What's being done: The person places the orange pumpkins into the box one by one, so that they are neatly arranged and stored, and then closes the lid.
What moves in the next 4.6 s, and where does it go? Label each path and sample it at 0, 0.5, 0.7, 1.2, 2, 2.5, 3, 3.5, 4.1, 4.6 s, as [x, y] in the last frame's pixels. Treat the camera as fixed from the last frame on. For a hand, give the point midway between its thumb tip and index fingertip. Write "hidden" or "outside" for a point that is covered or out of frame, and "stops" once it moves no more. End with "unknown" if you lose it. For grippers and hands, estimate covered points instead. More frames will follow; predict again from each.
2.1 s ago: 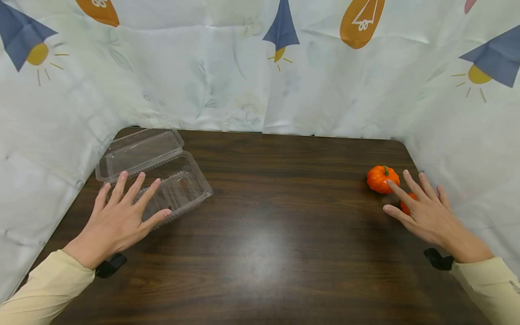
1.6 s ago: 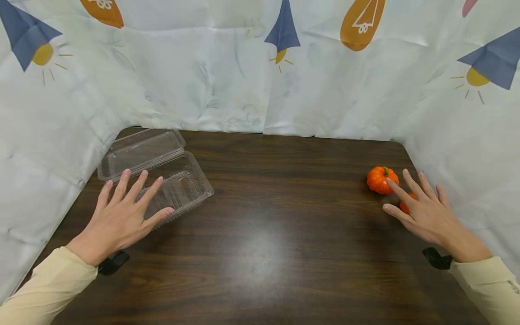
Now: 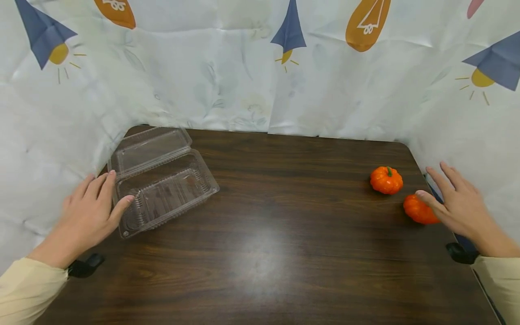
clear plastic clamshell box: [162, 177] [162, 177] [162, 177] [162, 177] [160, 177] [160, 178] [164, 180] [172, 182] [188, 186] [202, 188]
small orange pumpkin: [421, 209] [421, 209] [421, 209] [421, 209] [421, 209] [419, 207] [420, 209] [419, 204] [410, 200] [395, 194]
left hand: [110, 184] [90, 197] [94, 201] [101, 207] [103, 204] [101, 204] [104, 205] [113, 207] [129, 209] [143, 209]
right hand: [420, 179] [429, 184] [429, 186] [427, 190] [423, 195] [422, 203] [421, 206] [417, 202] [409, 197] [393, 191]

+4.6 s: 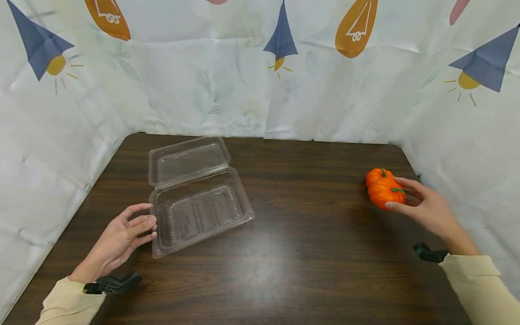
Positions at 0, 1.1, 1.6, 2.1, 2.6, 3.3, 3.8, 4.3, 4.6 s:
clear plastic clamshell box: [198, 193] [232, 195] [246, 196] [261, 197] [269, 197] [275, 197] [280, 197] stops
small orange pumpkin: [387, 194] [336, 177] [310, 178] [290, 186] [280, 194] [274, 206] [268, 211] stops
left hand: [140, 216] [177, 209] [194, 208] [211, 207] [219, 206] [227, 206] stops
right hand: [387, 192] [334, 176] [308, 177] [286, 186] [275, 194] [266, 206] [259, 211] stops

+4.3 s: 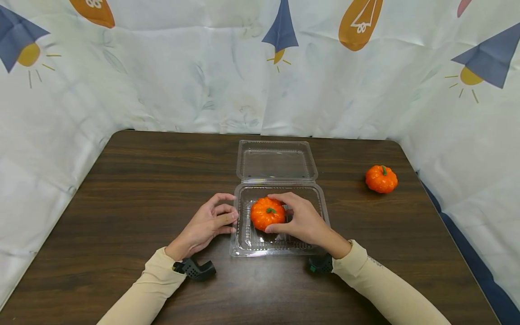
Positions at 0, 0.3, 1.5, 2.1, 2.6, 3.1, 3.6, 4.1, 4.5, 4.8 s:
right hand: [259, 215] [258, 216] [261, 215] [274, 210] [295, 202] [324, 190] [359, 178] [386, 172] [394, 172] [393, 175]

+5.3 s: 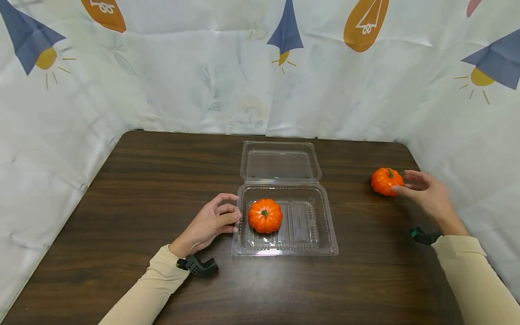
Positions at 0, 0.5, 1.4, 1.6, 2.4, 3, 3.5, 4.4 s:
small orange pumpkin: [387, 181] [387, 182] [388, 181] [387, 180] [366, 176] [342, 180] [328, 184] [306, 197]
right hand: [396, 180] [390, 179] [391, 180] [389, 179] [370, 174] [345, 180] [331, 182] [307, 197]

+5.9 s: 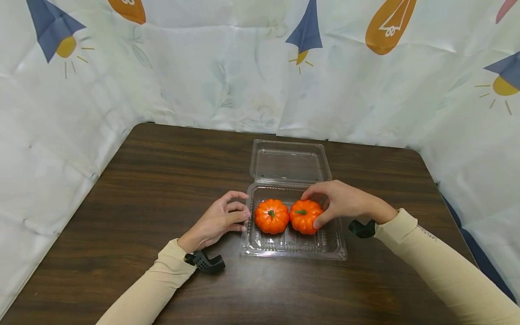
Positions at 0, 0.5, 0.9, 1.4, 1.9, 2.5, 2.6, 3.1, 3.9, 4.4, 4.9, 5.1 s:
right hand: [300, 215] [301, 215] [305, 211] [315, 194] [334, 163] [336, 153] [335, 152] [332, 151] [321, 153] [317, 154] [320, 147] [322, 145]

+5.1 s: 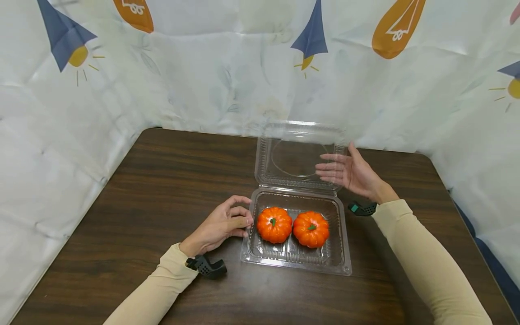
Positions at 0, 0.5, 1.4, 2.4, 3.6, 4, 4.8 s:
clear plastic clamshell box: [298, 200] [298, 200] [297, 206] [299, 214] [297, 225] stops
right hand: [328, 150] [333, 145] [341, 142] [349, 176] [319, 208] [319, 221] [314, 235]

